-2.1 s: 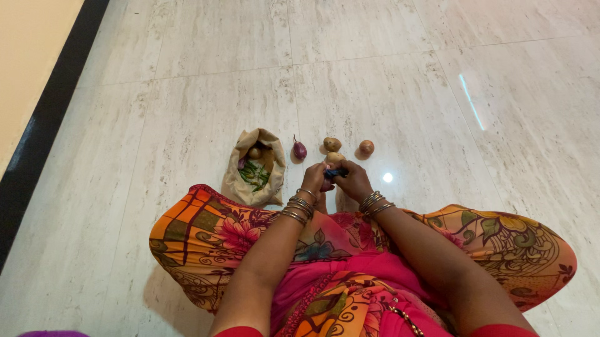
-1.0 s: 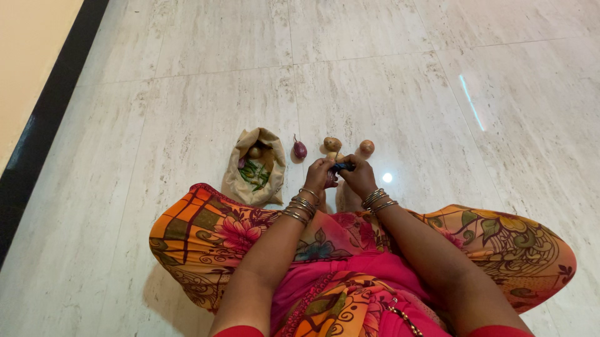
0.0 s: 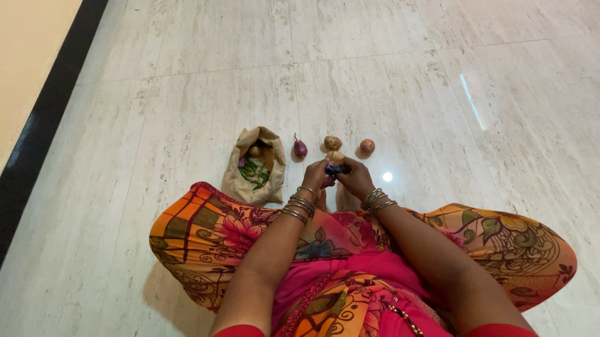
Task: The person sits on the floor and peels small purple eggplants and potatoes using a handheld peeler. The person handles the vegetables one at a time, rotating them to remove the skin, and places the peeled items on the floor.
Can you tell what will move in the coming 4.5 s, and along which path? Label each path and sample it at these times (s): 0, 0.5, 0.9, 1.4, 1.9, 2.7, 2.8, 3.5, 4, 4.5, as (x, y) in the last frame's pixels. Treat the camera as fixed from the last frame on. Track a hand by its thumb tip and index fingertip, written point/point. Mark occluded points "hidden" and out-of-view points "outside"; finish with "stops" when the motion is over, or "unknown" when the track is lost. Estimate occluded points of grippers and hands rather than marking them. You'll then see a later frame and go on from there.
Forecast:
small blue peeler: (336, 169) (329, 175) (338, 167) (328, 177) (337, 169) (340, 168) (336, 170) (338, 169) (362, 151) (345, 173)
small purple eggplant: (328, 178) (322, 170) (329, 180) (319, 169) (327, 178) (330, 174) (327, 174) (329, 167) (323, 165) (306, 137)
left hand: (327, 159)/(332, 165) (319, 159)/(322, 164) (326, 162)/(332, 167) (317, 155)/(319, 158) (326, 159)/(331, 165) (329, 158)/(332, 162) (326, 158)/(328, 159) (325, 156)/(331, 161) (322, 156)/(323, 154) (308, 134)/(310, 129)
right hand: (336, 174)/(337, 165) (328, 179)/(329, 171) (338, 171)/(337, 163) (326, 181)/(327, 175) (336, 174)/(337, 164) (338, 171)/(342, 164) (335, 174)/(338, 165) (337, 174)/(338, 166) (359, 155)/(363, 151) (344, 180)/(343, 172)

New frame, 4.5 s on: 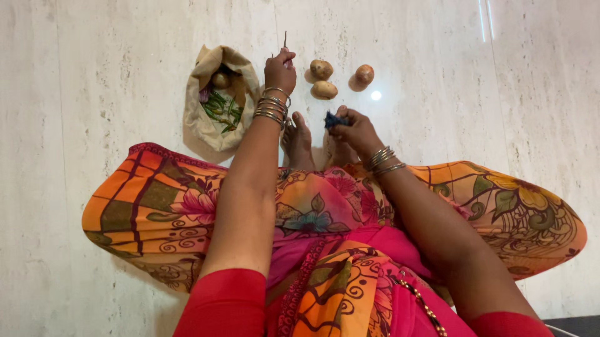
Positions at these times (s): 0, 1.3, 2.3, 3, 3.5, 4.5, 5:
small blue peeler: (336, 121) (323, 146) (327, 143) (326, 183) (374, 180) (344, 116) (386, 82)
small purple eggplant: hidden (283, 75) (274, 61) (277, 72) stops
beige cloth vegetable bag: (221, 98) (221, 98) (221, 98) (221, 98) (221, 98) (230, 105) (237, 73)
left hand: (290, 60)/(292, 53) (291, 82)/(276, 67) (281, 58)/(264, 50) (142, 94)/(150, 81) (127, 188)/(135, 182) (219, 98)/(203, 97) (216, 39)/(217, 33)
right hand: (335, 129)/(334, 120) (325, 153)/(324, 143) (326, 148)/(327, 138) (329, 185)/(328, 178) (372, 182)/(374, 170) (348, 118)/(342, 108) (381, 86)/(382, 76)

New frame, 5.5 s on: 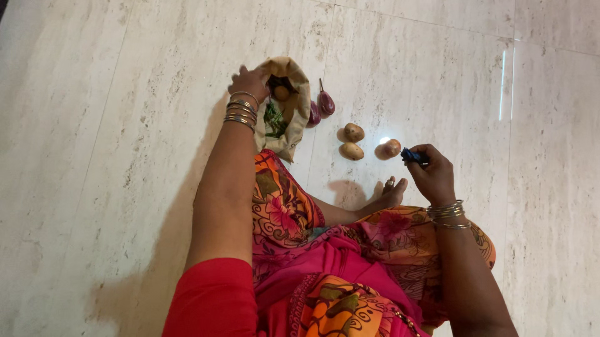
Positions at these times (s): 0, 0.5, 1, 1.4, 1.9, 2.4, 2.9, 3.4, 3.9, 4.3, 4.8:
small blue peeler: (413, 156) (412, 155) (408, 164) (411, 163) (412, 162) (373, 146) (342, 161) (375, 149) (343, 166) (364, 154) (347, 162)
small purple eggplant: (242, 129) (242, 129) hidden hidden hidden (341, 160) (334, 148) (352, 162) (339, 147) (346, 164) (339, 152)
beige cloth vegetable bag: (281, 107) (278, 108) (279, 107) (266, 107) (258, 110) stops
left hand: (263, 92)/(264, 78) (252, 93)/(251, 86) (277, 103)/(275, 95) (258, 91)/(257, 84) (271, 95)/(265, 90) (346, 154)/(349, 143) (330, 139)/(337, 129) (352, 148)/(363, 144) (335, 135)/(345, 129) (350, 147)/(357, 147) (339, 140)/(344, 140)
right hand: (409, 161)/(410, 152) (408, 159)/(410, 152) (406, 167)/(409, 159) (409, 166)/(412, 159) (407, 166)/(410, 158) (373, 151)/(375, 139) (347, 173)/(343, 160) (377, 153)/(379, 142) (348, 174)/(342, 165) (367, 159)/(364, 147) (353, 170)/(350, 157)

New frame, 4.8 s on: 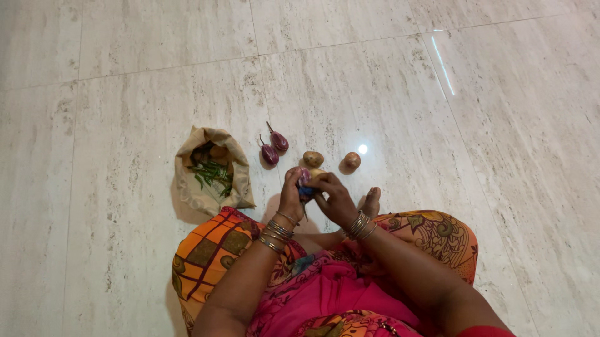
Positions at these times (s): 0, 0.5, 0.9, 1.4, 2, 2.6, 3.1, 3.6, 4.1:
small blue peeler: (307, 190) (304, 190) (309, 188) (304, 191) (323, 179) (313, 189) (312, 184) (309, 191) (319, 182)
small purple eggplant: (304, 181) (299, 179) (307, 184) (301, 180) (314, 192) (310, 185) (310, 192) (308, 181) (314, 192)
left hand: (297, 171)/(302, 169) (290, 171)/(300, 169) (301, 171)/(307, 171) (292, 171)/(303, 171) (309, 173)/(317, 174) (303, 172)/(313, 172) (301, 173)/(313, 170) (302, 170)/(311, 163) (307, 176)/(319, 167)
right hand: (316, 194)/(308, 184) (311, 199)/(304, 192) (318, 192)/(311, 183) (312, 200)/(306, 191) (325, 183)/(320, 174) (319, 192)/(312, 184) (319, 191)/(313, 182) (316, 195)/(310, 188) (322, 186)/(317, 179)

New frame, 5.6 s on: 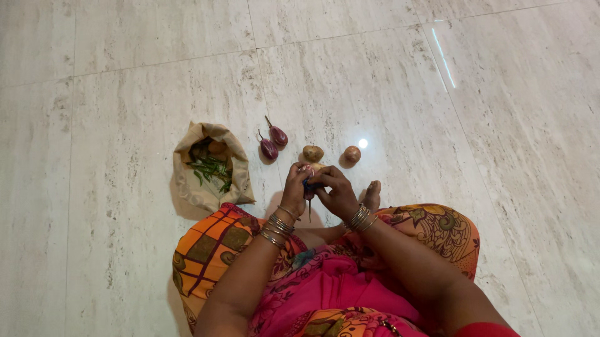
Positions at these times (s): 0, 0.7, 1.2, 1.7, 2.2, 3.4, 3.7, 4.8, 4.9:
small blue peeler: (310, 185) (303, 194) (321, 173) (302, 193) (320, 173) (304, 194) (306, 193) (317, 180) (323, 174)
left hand: (306, 167)/(309, 165) (298, 167)/(300, 162) (307, 170)/(316, 168) (294, 164)/(297, 159) (305, 170)/(319, 173) (294, 168)/(300, 162) (298, 166)/(303, 162) (307, 170)/(313, 170) (310, 170)/(318, 171)
right hand: (317, 188)/(312, 180) (310, 200)/(302, 195) (326, 175)/(321, 167) (307, 201)/(300, 196) (325, 177)/(318, 166) (310, 199)/(301, 192) (312, 196)/(304, 189) (321, 182)/(314, 173) (325, 177)/(319, 168)

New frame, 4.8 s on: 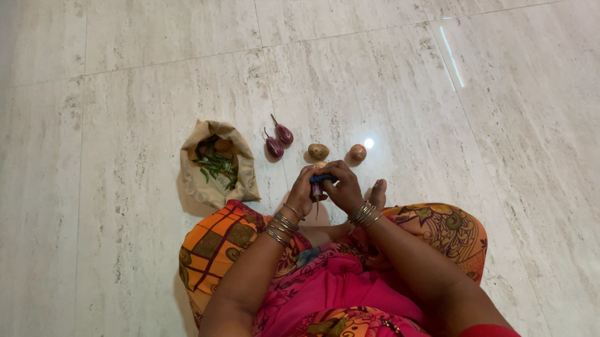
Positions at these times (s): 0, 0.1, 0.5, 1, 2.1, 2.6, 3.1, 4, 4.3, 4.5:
small blue peeler: (322, 178) (328, 172) (310, 192) (325, 170) (324, 165) (301, 188) (320, 171) (325, 171) (309, 178) (305, 188)
small purple eggplant: (317, 188) (318, 186) (306, 176) (315, 182) (319, 182) (295, 172) (316, 185) (320, 188) (308, 180) (301, 174)
left hand: (312, 169)/(318, 168) (315, 169)/(322, 169) (300, 164)/(304, 162) (307, 167)/(318, 164) (309, 169)/(320, 167) (283, 165)/(291, 162) (310, 169)/(318, 166) (312, 170)/(327, 173) (299, 166)/(306, 163) (294, 163)/(296, 161)
right hand: (326, 180)/(319, 172) (330, 175)/(324, 167) (314, 197)/(307, 188) (329, 173)/(324, 164) (327, 171)/(322, 159) (310, 199)/(299, 191) (327, 175)/(319, 164) (331, 176)/(322, 166) (319, 186)/(311, 177) (313, 194)/(305, 187)

